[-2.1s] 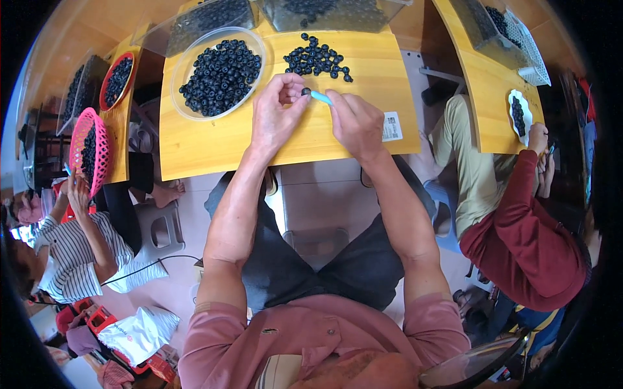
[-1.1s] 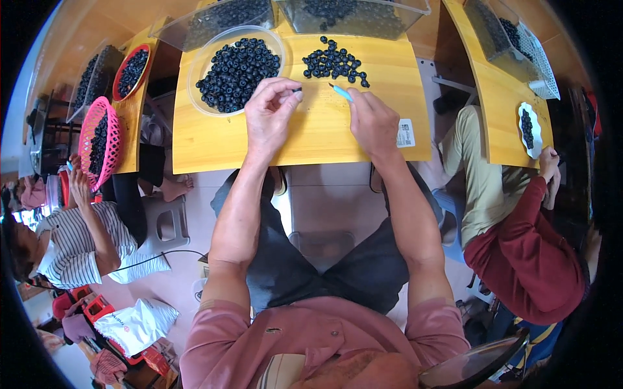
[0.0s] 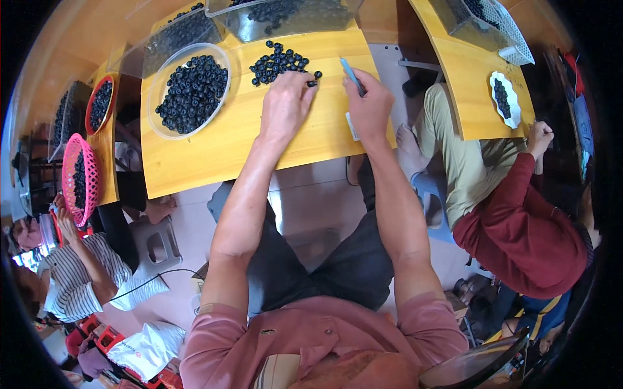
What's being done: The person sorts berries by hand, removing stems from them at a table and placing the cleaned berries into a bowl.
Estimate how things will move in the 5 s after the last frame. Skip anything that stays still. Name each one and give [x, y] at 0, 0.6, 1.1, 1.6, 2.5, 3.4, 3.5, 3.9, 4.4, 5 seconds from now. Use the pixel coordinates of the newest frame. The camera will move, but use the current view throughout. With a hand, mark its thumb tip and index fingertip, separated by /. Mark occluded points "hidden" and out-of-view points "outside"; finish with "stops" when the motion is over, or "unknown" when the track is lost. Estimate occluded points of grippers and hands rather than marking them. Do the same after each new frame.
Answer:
small light-blue knife: [350, 74] [322, 84] [295, 98] [290, 100] [290, 98] [298, 93] [307, 88] [339, 76] [352, 74] [352, 73]
dark berry: [311, 84] [284, 95] [274, 95] [274, 95] [268, 96] [222, 87] hidden hidden hidden hidden
left hand: [314, 89]/[312, 78] [287, 99]/[286, 89] [278, 100]/[269, 82] [279, 100]/[271, 81] [274, 100]/[260, 85] [227, 92]/[220, 84] [200, 95]/[194, 89] [279, 92]/[284, 77] [323, 87]/[318, 76] [317, 96]/[312, 92]
right hand: [347, 79]/[349, 72] [320, 88]/[322, 79] [306, 103]/[300, 92] [302, 104]/[298, 94] [303, 102]/[296, 90] [311, 97]/[305, 87] [315, 94]/[310, 83] [340, 79]/[339, 67] [352, 77]/[352, 67] [351, 77]/[351, 68]

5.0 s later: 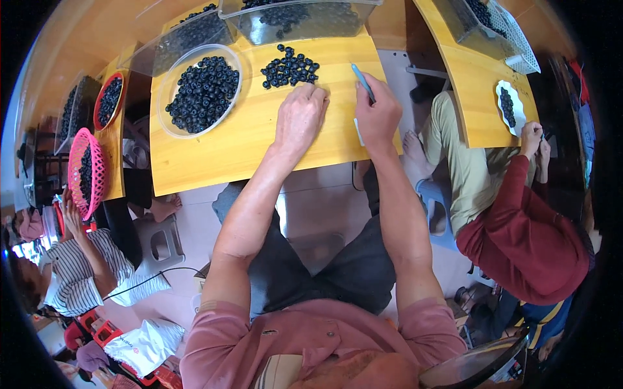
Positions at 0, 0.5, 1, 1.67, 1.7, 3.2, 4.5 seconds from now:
small light-blue knife: [362, 80] [339, 86] [307, 102] [305, 102] [305, 102] [331, 88] [344, 85]
dark berry: hidden [303, 96] [285, 96] [289, 98] [288, 98] hidden hidden
left hand: [327, 101]/[323, 96] [307, 100]/[303, 92] [290, 100]/[281, 90] [292, 102]/[283, 89] [292, 102]/[282, 89] [278, 89]/[276, 76] [322, 99]/[320, 91]
right hand: [361, 83]/[362, 74] [340, 92]/[340, 83] [318, 106]/[314, 96] [318, 106]/[314, 96] [318, 106]/[314, 96] [332, 93]/[331, 83] [341, 88]/[342, 79]

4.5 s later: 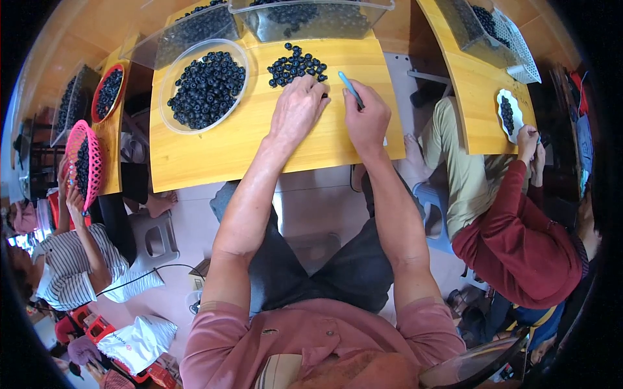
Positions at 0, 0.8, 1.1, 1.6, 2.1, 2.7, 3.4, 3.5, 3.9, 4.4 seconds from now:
small light-blue knife: [349, 87] [324, 95] [310, 101] [308, 100] [308, 99] [316, 94] [307, 101] stops
dark berry: [324, 95] [290, 92] [290, 93] [292, 93] [294, 95] [285, 94] [292, 96] stops
left hand: [326, 99]/[324, 92] [293, 97]/[288, 87] [292, 96]/[284, 85] [295, 98]/[287, 82] [297, 99]/[288, 80] [287, 98]/[271, 81] [293, 100]/[281, 85] stops
right hand: [347, 89]/[348, 80] [325, 100]/[324, 90] [320, 106]/[317, 95] [319, 106]/[316, 94] [318, 105]/[316, 93] [327, 99]/[323, 89] [319, 107]/[314, 94] stops

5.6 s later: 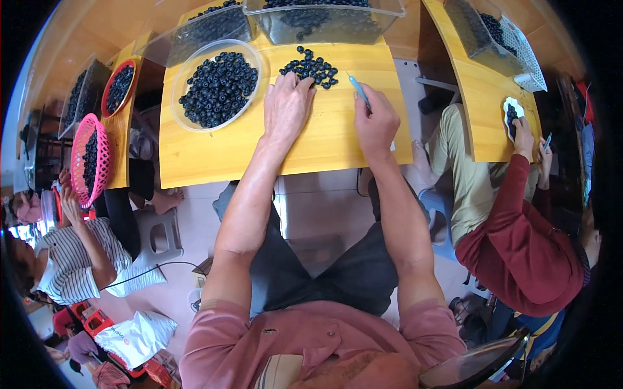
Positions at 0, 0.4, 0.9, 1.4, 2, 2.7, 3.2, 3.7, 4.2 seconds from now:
small light-blue knife: [359, 90] [361, 89] [356, 90] [348, 93] [326, 102] [318, 104] [325, 94] [320, 98] [329, 95]
dark berry: hidden hidden [310, 95] [308, 92] [300, 98] [303, 99] [292, 98] [278, 101] hidden
left hand: [312, 93]/[310, 83] [315, 98]/[309, 89] [316, 100]/[307, 96] [312, 99]/[308, 89] [301, 104]/[301, 91] [306, 104]/[299, 83] [293, 104]/[276, 84] [278, 106]/[275, 91] [266, 96]/[270, 79]
right hand: [357, 93]/[358, 85] [359, 91]/[361, 83] [354, 94]/[356, 85] [348, 97]/[349, 88] [332, 108]/[332, 97] [328, 109]/[326, 98] [336, 110]/[331, 96] [332, 106]/[329, 96] [334, 103]/[334, 93]

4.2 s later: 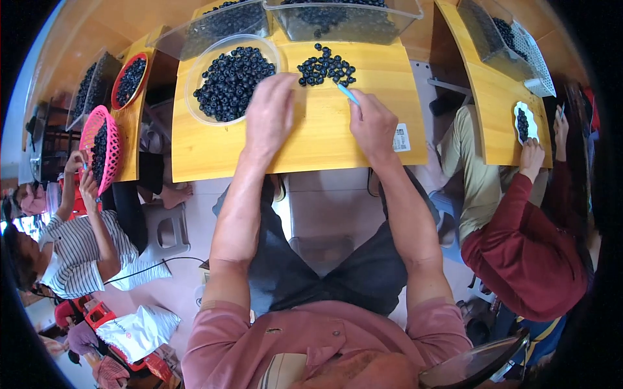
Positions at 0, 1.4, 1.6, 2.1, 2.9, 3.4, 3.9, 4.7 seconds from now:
small light-blue knife: [348, 93] [341, 99] [336, 101] [333, 103] [334, 103] [337, 95] stops
dark berry: hidden [319, 95] [318, 95] [320, 96] [318, 97] [317, 97] [287, 89] [308, 98]
left hand: [285, 91]/[291, 75] [319, 100]/[314, 93] [320, 99]/[314, 85] [321, 101]/[315, 83] [320, 102]/[311, 87] [320, 101]/[310, 86] [290, 95]/[289, 86] [311, 105]/[307, 92]

